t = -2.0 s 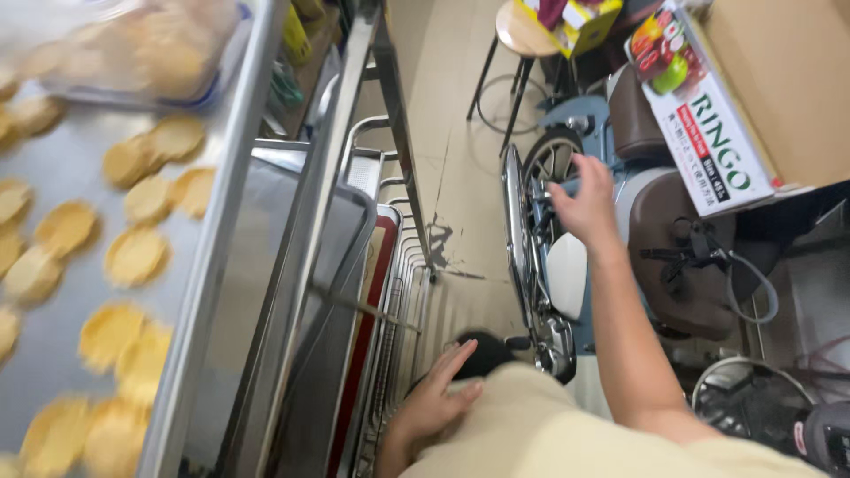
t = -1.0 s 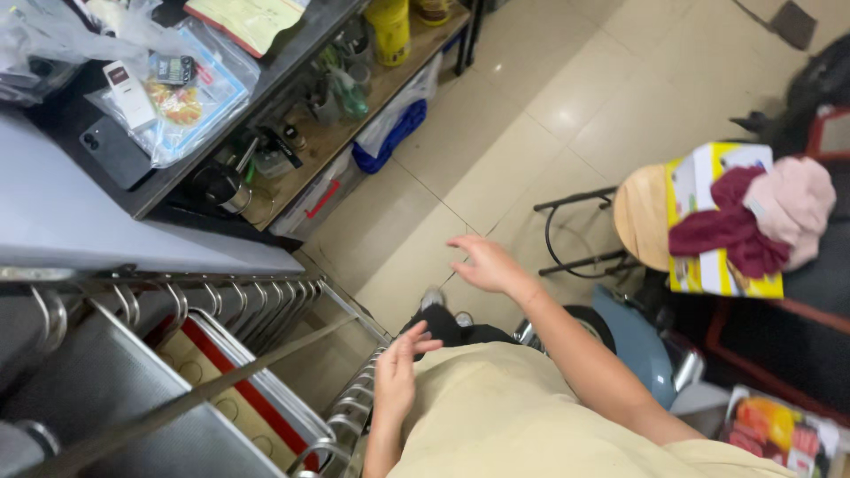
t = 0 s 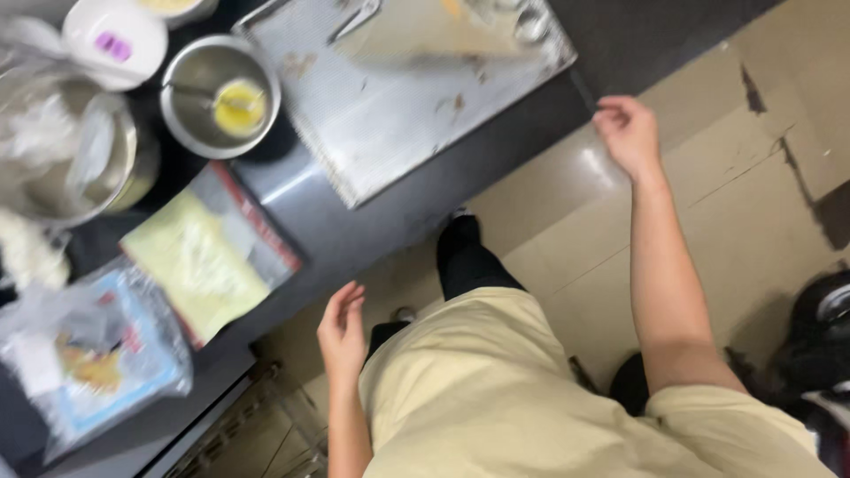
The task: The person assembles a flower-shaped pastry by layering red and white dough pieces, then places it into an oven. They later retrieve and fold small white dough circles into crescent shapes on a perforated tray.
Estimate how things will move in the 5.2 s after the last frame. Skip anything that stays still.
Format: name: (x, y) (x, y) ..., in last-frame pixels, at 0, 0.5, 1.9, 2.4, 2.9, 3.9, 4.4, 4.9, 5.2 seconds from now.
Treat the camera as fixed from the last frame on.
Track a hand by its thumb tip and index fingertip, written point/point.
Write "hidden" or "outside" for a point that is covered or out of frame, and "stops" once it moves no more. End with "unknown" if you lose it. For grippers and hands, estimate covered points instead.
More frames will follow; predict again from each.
zip bag with yellow label and red seal: (210, 252) (210, 252) (210, 252) (210, 252) (174, 292) (81, 325) (137, 300) (153, 304) (146, 296)
left hand: (355, 300)/(354, 283) (373, 281)/(370, 268) outside unknown
right hand: (592, 109)/(594, 96) outside outside outside/(156, 474) (188, 266)/(192, 249) (144, 337)/(138, 335) (165, 327)/(151, 318) (176, 337)/(167, 329) (178, 329)/(180, 316)

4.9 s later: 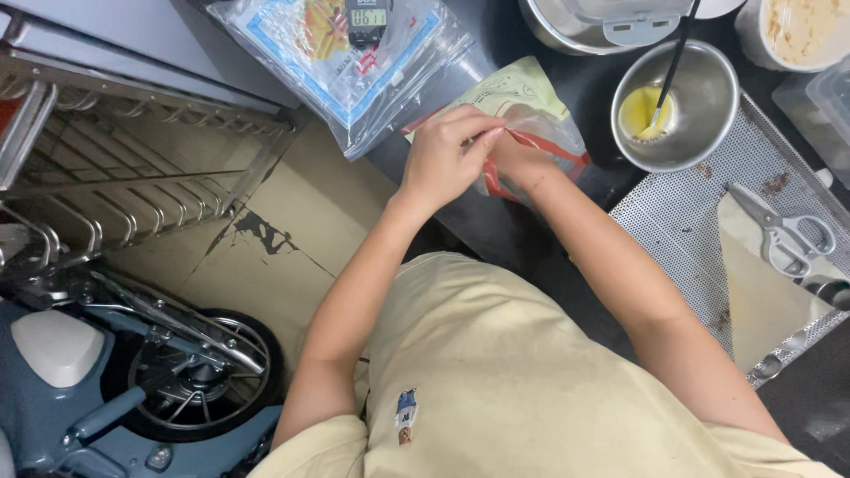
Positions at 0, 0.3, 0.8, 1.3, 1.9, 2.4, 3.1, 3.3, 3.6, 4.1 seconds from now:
zip bag with yellow label and red seal: (515, 117) (530, 115) (506, 139) stops
stack of white dough circles: (526, 148) (532, 151) (543, 155) (600, 221) (605, 263) (637, 260) (655, 272) (662, 284) (680, 291) (694, 282)
left hand: (496, 133)/(500, 121) (487, 111)/(491, 99) (524, 166)/(516, 143) (595, 246)/(600, 203) (601, 245)/(609, 239) (634, 264)/(638, 238) (649, 287)/(657, 257) (664, 294)/(676, 259) (661, 302)/(678, 269) (680, 298)/(675, 286)
right hand: (467, 132)/(463, 112) (485, 140)/(488, 129) (532, 166)/(550, 158) (603, 242)/(615, 221) (611, 282)/(627, 245) (624, 281)/(647, 254) (652, 297)/(663, 279) (666, 300)/(675, 282) (680, 306)/(689, 289) (699, 302)/(714, 298)

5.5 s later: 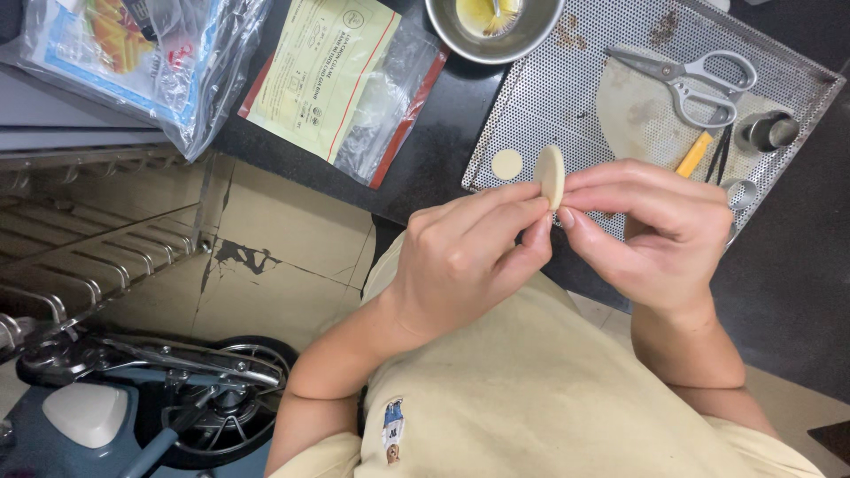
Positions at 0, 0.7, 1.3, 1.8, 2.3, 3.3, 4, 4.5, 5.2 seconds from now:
stack of white dough circles: (551, 177) (553, 170) (547, 168) (547, 173) (541, 177) (482, 162) (526, 194) (538, 186) (535, 209)
small white dough circle: hidden hidden hidden hidden (561, 180) (522, 139) stops
left hand: (545, 222)/(540, 200) (544, 213)/(539, 189) (543, 206)/(536, 174) (541, 200)/(541, 175) (544, 191)/(538, 186) (480, 175)/(477, 177) (525, 211)/(521, 206) (536, 217)/(534, 202) (538, 242)/(535, 229)
right hand: (563, 208)/(566, 187) (565, 203)/(569, 189) (553, 201)/(559, 188) (553, 202)/(564, 175) (568, 174)/(569, 162) (541, 133)/(548, 117) (546, 216)/(550, 196) (554, 218)/(561, 196) (561, 235)/(561, 217)

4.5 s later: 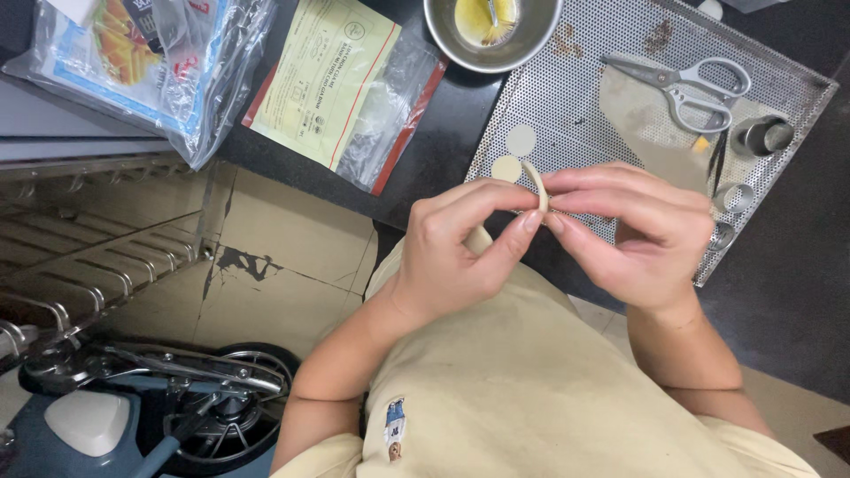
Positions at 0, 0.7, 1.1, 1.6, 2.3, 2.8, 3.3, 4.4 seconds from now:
stack of white dough circles: (537, 185) (534, 207) (531, 205) (529, 210) (528, 195) (533, 196) (504, 199) (486, 169)
left hand: (535, 214)/(533, 199) (538, 238)/(534, 225) (538, 239)/(531, 226) (540, 242)/(530, 234) (540, 229)/(531, 213) (536, 224)/(531, 209) (518, 217)/(509, 210) (484, 182)/(479, 186)
right hand: (552, 215)/(559, 194) (560, 232)/(559, 215) (557, 233)/(555, 216) (560, 238)/(556, 218) (551, 218)/(552, 203) (550, 223)/(552, 194) (526, 207)/(521, 199) (533, 133)/(541, 128)

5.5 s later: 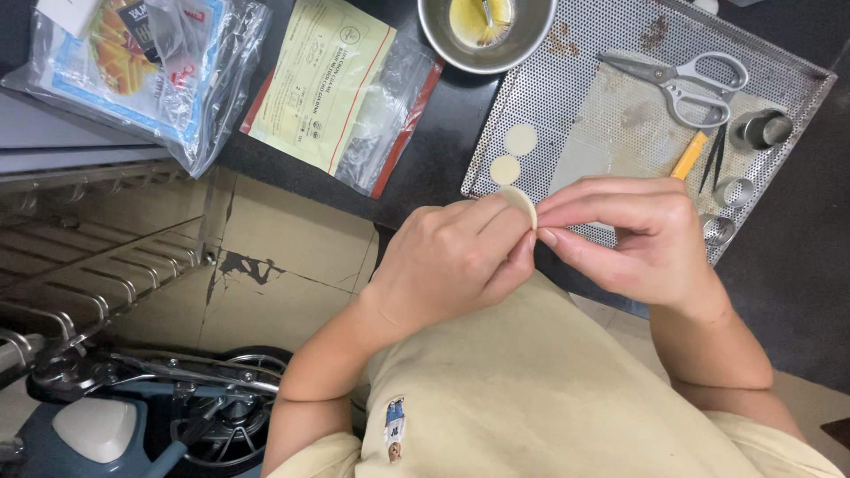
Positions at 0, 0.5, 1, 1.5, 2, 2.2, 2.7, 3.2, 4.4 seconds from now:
stack of white dough circles: (519, 204) (525, 208) (528, 214) (527, 210) (523, 206) (523, 206) (524, 208) (525, 203) (531, 192)
left hand: (529, 236)/(518, 227) (531, 241)/(522, 227) (531, 244)/(523, 230) (533, 238)/(523, 232) (536, 236)/(519, 235) (532, 237)/(518, 234) (532, 243)/(522, 230) (529, 231)/(522, 227) (530, 203)/(527, 198)
right hand: (547, 233)/(541, 219) (549, 235)/(542, 220) (551, 235)/(544, 223) (555, 234)/(550, 218) (553, 237)/(547, 218) (551, 239)/(547, 216) (550, 238)/(548, 221) (549, 232)/(549, 208) (530, 213)/(533, 182)

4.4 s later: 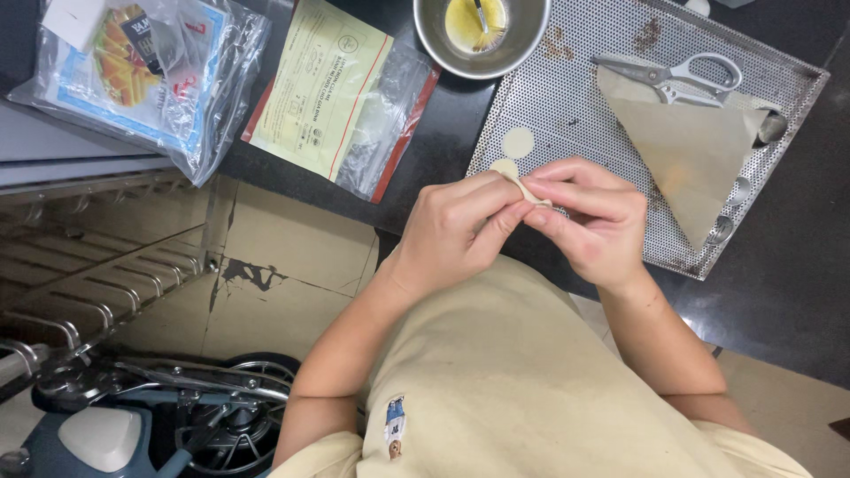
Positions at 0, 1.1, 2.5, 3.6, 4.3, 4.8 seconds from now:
stack of white dough circles: (527, 193) (486, 174) (528, 193) (523, 198) (524, 185) (530, 182)
left hand: (526, 203)/(523, 199) (485, 185)/(483, 183) (535, 224)/(531, 213) (534, 228)/(524, 225) (537, 215)/(523, 207) (536, 205)/(530, 198)
right hand: (527, 213)/(529, 183) (534, 148)/(528, 145) (556, 219)/(551, 204) (551, 223)/(548, 208) (552, 215)/(551, 208) (548, 199)/(542, 179)

